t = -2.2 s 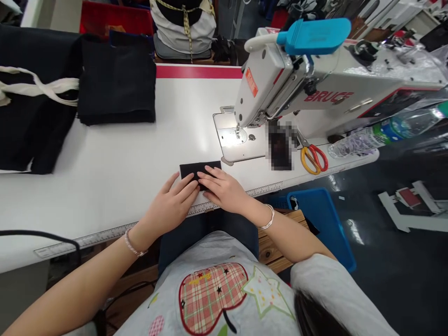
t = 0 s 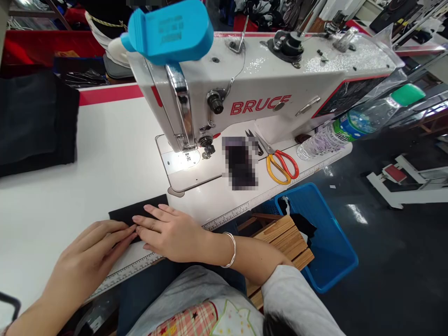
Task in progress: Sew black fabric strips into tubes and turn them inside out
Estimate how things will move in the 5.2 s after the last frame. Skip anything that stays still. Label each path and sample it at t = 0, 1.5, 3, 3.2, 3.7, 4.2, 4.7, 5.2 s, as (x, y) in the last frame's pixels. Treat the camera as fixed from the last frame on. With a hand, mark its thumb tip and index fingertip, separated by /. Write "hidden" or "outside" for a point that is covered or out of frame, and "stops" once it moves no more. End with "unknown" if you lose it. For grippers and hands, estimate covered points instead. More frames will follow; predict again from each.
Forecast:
small sewn black fabric tube: (139, 215) (137, 221) (147, 223) (148, 224) (137, 226) (126, 229) (130, 230) (138, 225)
left hand: (128, 239)/(138, 234) (138, 251)/(137, 242) (152, 232)/(163, 207) (149, 233)/(161, 206) (132, 245)/(142, 213) (120, 245)/(124, 214) (122, 250)/(127, 227) (118, 268)/(125, 244)
right hand: (142, 246)/(138, 230) (142, 245)/(140, 234) (149, 222)/(153, 196) (151, 222)/(155, 195) (117, 237)/(120, 204) (121, 236)/(122, 206) (123, 233)/(122, 206) (130, 229)/(123, 205)

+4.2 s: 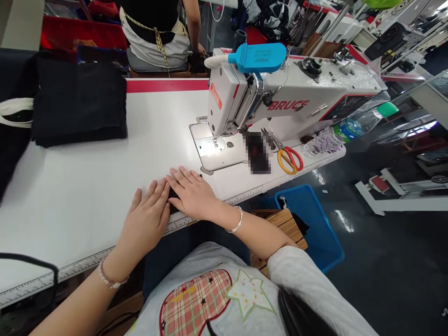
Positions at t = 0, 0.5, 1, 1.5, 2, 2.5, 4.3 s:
small sewn black fabric tube: (171, 194) (175, 195) (179, 192) (179, 193) (174, 195) (189, 192) (49, 190)
left hand: (168, 205)/(171, 182) (170, 209)/(176, 190) (163, 225)/(174, 204) (163, 227)/(173, 207) (160, 203)/(168, 191) (185, 205)/(191, 190) (88, 201)/(51, 183)
right hand: (168, 199)/(167, 176) (169, 197)/(167, 177) (173, 196)/(167, 176) (171, 197)/(166, 177) (168, 199)/(165, 178) (210, 192)/(201, 175) (98, 137)/(102, 142)

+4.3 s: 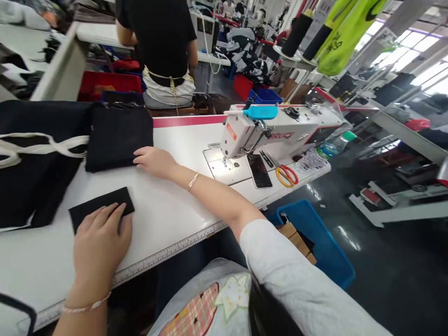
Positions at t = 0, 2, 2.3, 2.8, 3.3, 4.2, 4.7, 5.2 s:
unsewn black fabric piece: (120, 136) (200, 225) (203, 222) (204, 208) (201, 205) (204, 216) (205, 206) (204, 206)
left hand: (129, 216)/(121, 198) (188, 195)/(179, 183) (189, 198)/(181, 192) (193, 206)/(188, 190) (179, 198)/(175, 192) (198, 187)/(198, 186) (210, 179)/(209, 180) (208, 181)/(205, 182)
right hand: (136, 163)/(137, 167) (229, 245)/(227, 245) (229, 241)/(227, 241) (209, 185)/(210, 186) (208, 183)/(209, 184) (224, 214)/(221, 216) (221, 212)/(218, 209) (221, 217)/(217, 210)

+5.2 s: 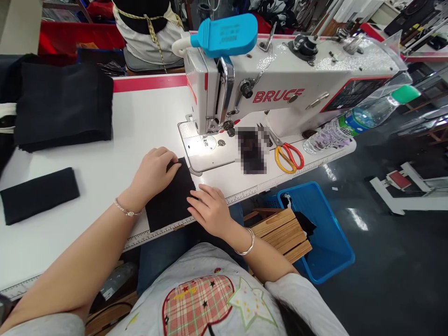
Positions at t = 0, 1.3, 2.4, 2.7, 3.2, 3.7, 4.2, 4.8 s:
unsewn black fabric piece: (170, 195) (170, 193) (172, 190) (171, 188) (170, 188) (176, 186) (184, 182) (183, 188)
left hand: (178, 164)/(176, 164) (174, 160)/(173, 164) (183, 179)/(182, 179) (187, 212)/(188, 205) (184, 218)/(193, 211) (190, 216)/(198, 211) (194, 212)/(198, 210) (184, 164)/(182, 157)
right hand: (190, 209)/(187, 200) (194, 209)/(184, 206) (195, 211)/(188, 203) (207, 213)/(199, 211) (203, 216)/(196, 213) (207, 211)/(200, 205) (206, 206)/(201, 202) (201, 205)/(197, 202)

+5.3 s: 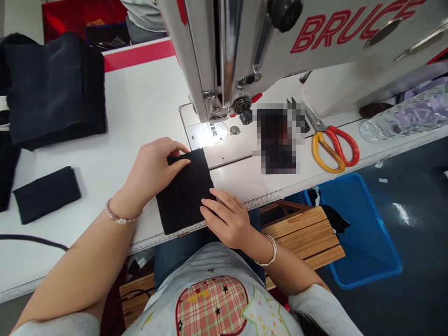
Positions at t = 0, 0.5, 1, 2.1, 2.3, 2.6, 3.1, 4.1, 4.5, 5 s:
unsewn black fabric piece: (185, 191) (184, 191) (184, 190) (184, 189) (184, 189) (184, 189) (198, 185) (203, 176) (202, 172) (200, 171)
left hand: (187, 160)/(188, 155) (189, 154)/(188, 157) (189, 152)/(187, 157) (189, 150)/(185, 155) (190, 151)/(186, 155) (192, 151)/(191, 152) (210, 153)/(213, 157) (215, 156)/(219, 155) (214, 150)/(217, 153) (214, 149)/(218, 150)
right hand: (206, 214)/(201, 210) (207, 213)/(201, 210) (206, 213)/(199, 211) (207, 212)/(200, 208) (207, 211)/(200, 208) (208, 212)/(202, 207) (223, 208)/(216, 204) (228, 197)/(218, 193) (228, 192)/(218, 188) (227, 192)/(216, 187)

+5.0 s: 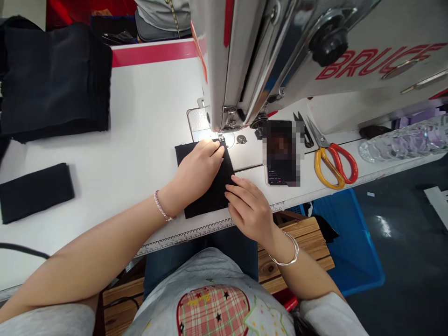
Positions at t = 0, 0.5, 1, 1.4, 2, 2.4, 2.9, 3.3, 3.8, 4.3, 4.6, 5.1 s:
unsewn black fabric piece: (206, 178) (207, 179) (206, 178) (206, 176) (205, 171) (208, 170) (209, 172) (209, 171) (208, 169) (209, 168) stops
left hand: (222, 158)/(225, 159) (222, 157)/(226, 158) (222, 158)/(227, 156) (219, 156)/(225, 153) (224, 178)/(229, 174) (222, 205)/(232, 194) (224, 204)/(232, 198) (221, 206)/(231, 199) (221, 207)/(232, 201) (226, 195)/(233, 181) (225, 188)/(227, 181) (222, 187)/(231, 165)

